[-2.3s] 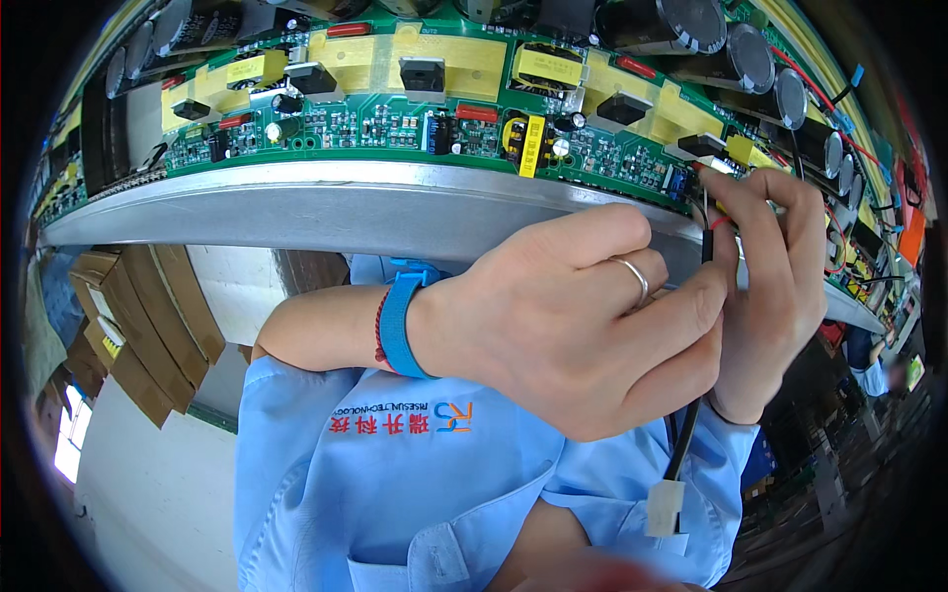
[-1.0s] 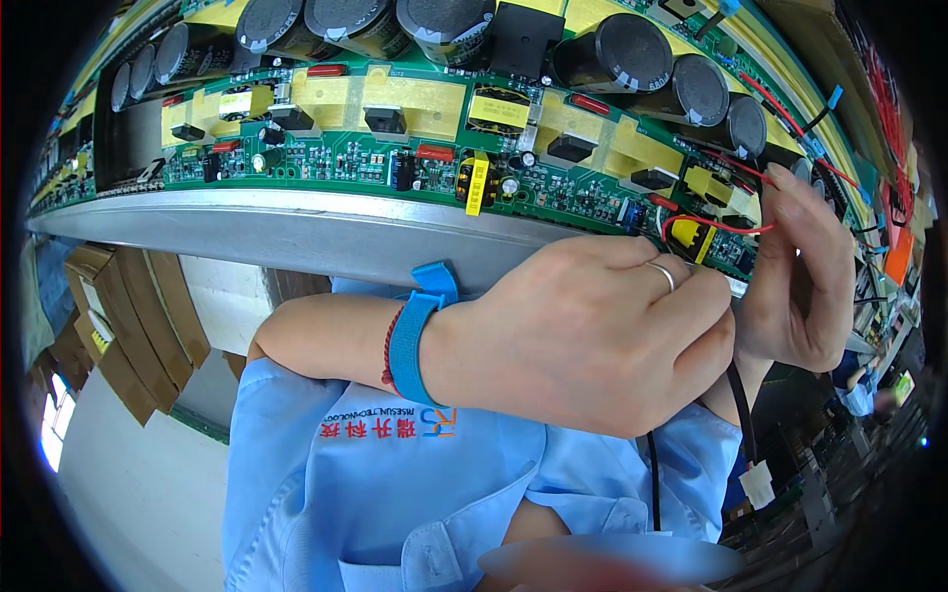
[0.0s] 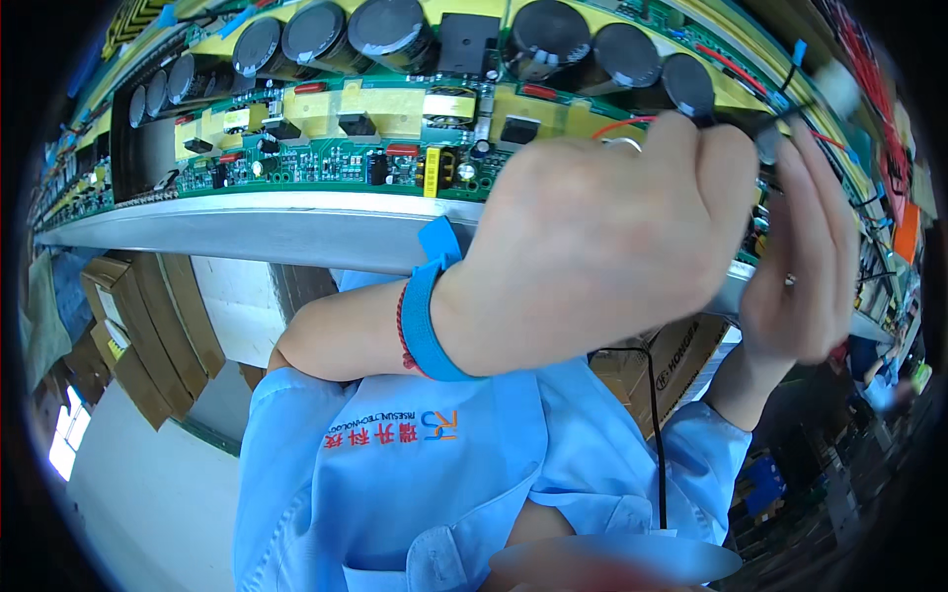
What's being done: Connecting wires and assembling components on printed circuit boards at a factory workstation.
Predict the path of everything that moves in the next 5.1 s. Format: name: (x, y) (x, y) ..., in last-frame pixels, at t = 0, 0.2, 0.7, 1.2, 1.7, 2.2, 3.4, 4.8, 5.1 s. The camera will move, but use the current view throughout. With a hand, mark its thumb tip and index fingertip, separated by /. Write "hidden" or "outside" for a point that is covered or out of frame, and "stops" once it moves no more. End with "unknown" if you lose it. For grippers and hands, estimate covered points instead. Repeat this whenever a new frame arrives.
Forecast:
black cable with white plug: (748, 129) (706, 131) (724, 121) (804, 207) stops
black cable with white plug: hidden hidden hidden hidden hidden hidden (521, 444) (550, 421) (595, 374)
green circuit board with capacitors: (255, 115) (255, 115) (255, 115) (260, 105) (465, 80) (457, 88) stops
green circuit board with capacitors: (704, 156) (704, 156) (704, 156) (704, 163) (802, 207) (788, 209) stops
left hand: (689, 202)/(682, 186) (644, 205)/(647, 188) (154, 168)/(131, 165) (184, 188)/(191, 183) (323, 188)/(285, 165) (191, 164)/(200, 148) (559, 341)/(586, 362) (576, 340)/(593, 338) (571, 322)/(580, 347)
right hand: (792, 187)/(781, 142) (765, 169)/(743, 107) (746, 148)/(743, 109) (848, 70)/(845, 38) unknown

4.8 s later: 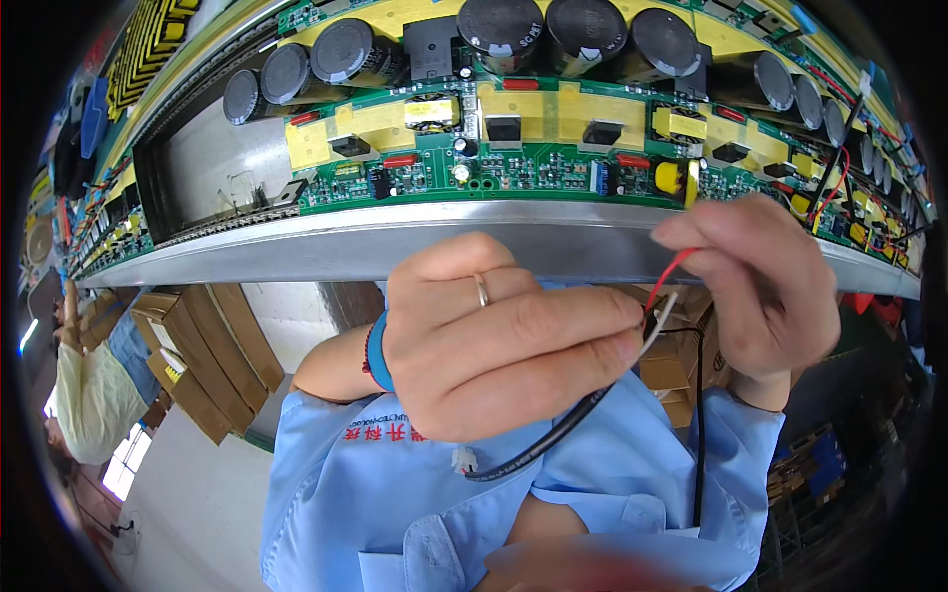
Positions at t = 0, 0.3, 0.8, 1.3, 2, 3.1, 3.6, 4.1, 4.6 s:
black cable with white plug: (570, 419) (615, 369) (640, 335) (640, 345) (638, 297) (507, 410) (506, 410) (638, 252) (634, 271)
left hand: (599, 332)/(611, 331) (590, 315)/(590, 342) (607, 326)/(609, 333) (607, 319)/(613, 325) (597, 288)/(608, 274) (564, 268)/(573, 228) (574, 256)/(584, 221) (591, 311)/(586, 244) (576, 361)/(608, 292)
right hand: (696, 246)/(694, 186) (739, 321)/(741, 320) (685, 280)/(684, 258) (699, 286)/(690, 282) (699, 287)/(696, 245) (637, 241)/(628, 215) (634, 240)/(633, 217) (665, 215)/(651, 200) (674, 196)/(654, 171)

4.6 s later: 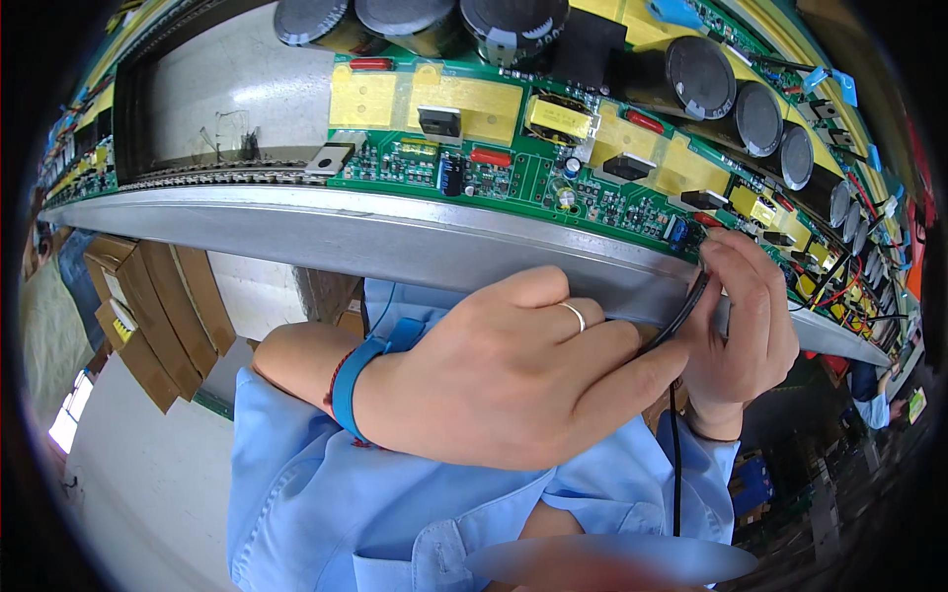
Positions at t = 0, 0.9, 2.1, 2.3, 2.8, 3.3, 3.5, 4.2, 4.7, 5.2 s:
black cable with white plug: (674, 323) (623, 131) (623, 119) (621, 114) (636, 124) (713, 171) stops
left hand: (608, 397)/(656, 342) (604, 257)/(671, 223) (603, 248)/(630, 219) (607, 247)/(633, 218) (596, 272)/(642, 235) (321, 155)/(329, 135) (311, 172)/(336, 131) unknown
right hand: (715, 257)/(714, 238) (737, 309)/(750, 272) (787, 225)/(802, 206) (785, 221)/(799, 201) (778, 213)/(789, 191) (800, 257)/(808, 231) (881, 271)/(894, 243) unknown

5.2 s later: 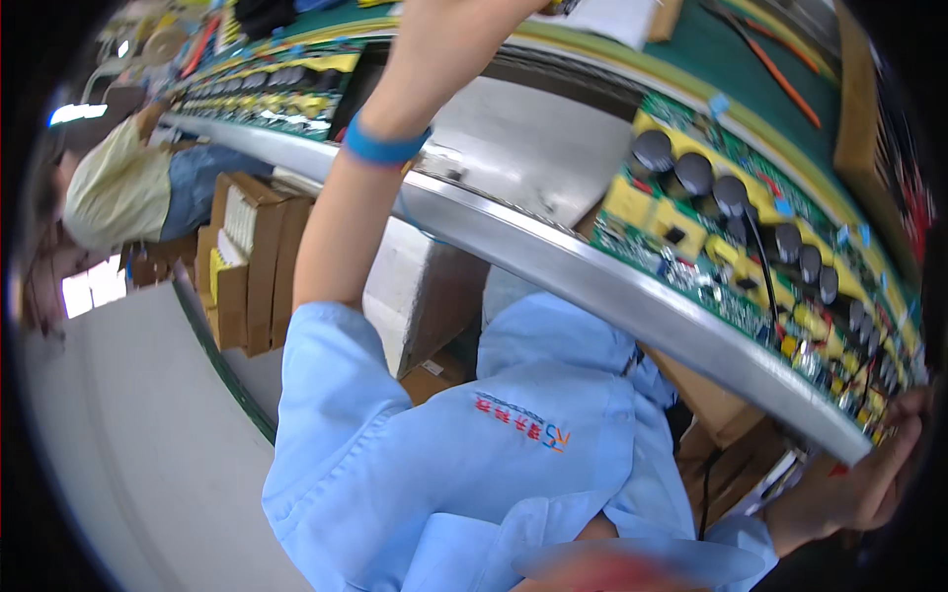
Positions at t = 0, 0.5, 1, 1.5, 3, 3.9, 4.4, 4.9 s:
black cable with white plug: hidden (861, 392) (843, 336) (825, 324) (652, 329) (673, 330) stops
left hand: outside (660, 295)/(727, 268) (665, 291)/(755, 263) (734, 332)/(746, 315) (622, 322)/(638, 301) (625, 343)/(653, 340) (616, 352)/(635, 351) (613, 349)/(644, 353)

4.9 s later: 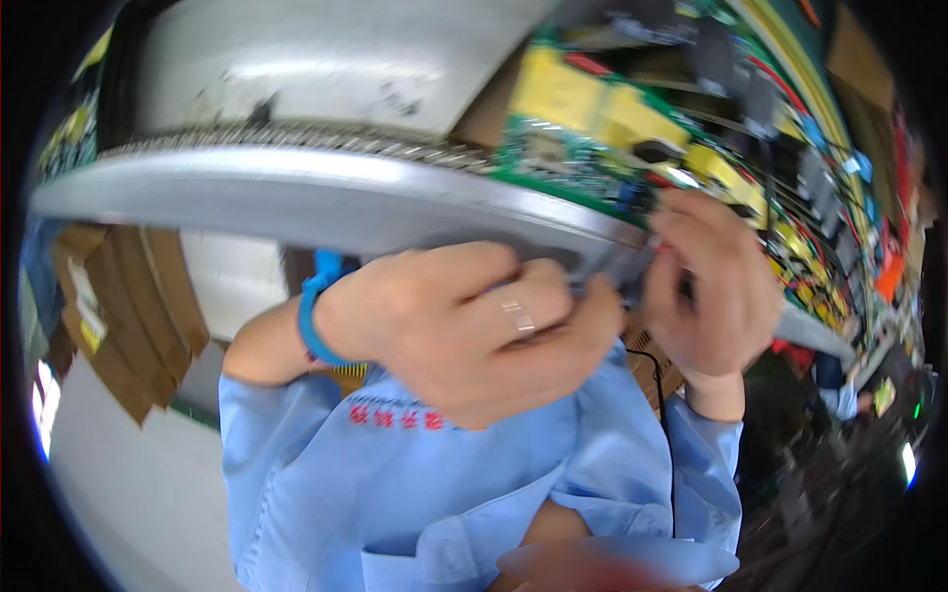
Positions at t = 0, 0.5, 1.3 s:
black cable with white plug: (630, 274) (576, 352) (744, 324)
left hand: (543, 303)/(593, 305) (577, 281)/(621, 267) (663, 308)/(675, 277)
right hand: (658, 231)/(659, 209) (745, 286)/(770, 244) (751, 176)/(767, 152)

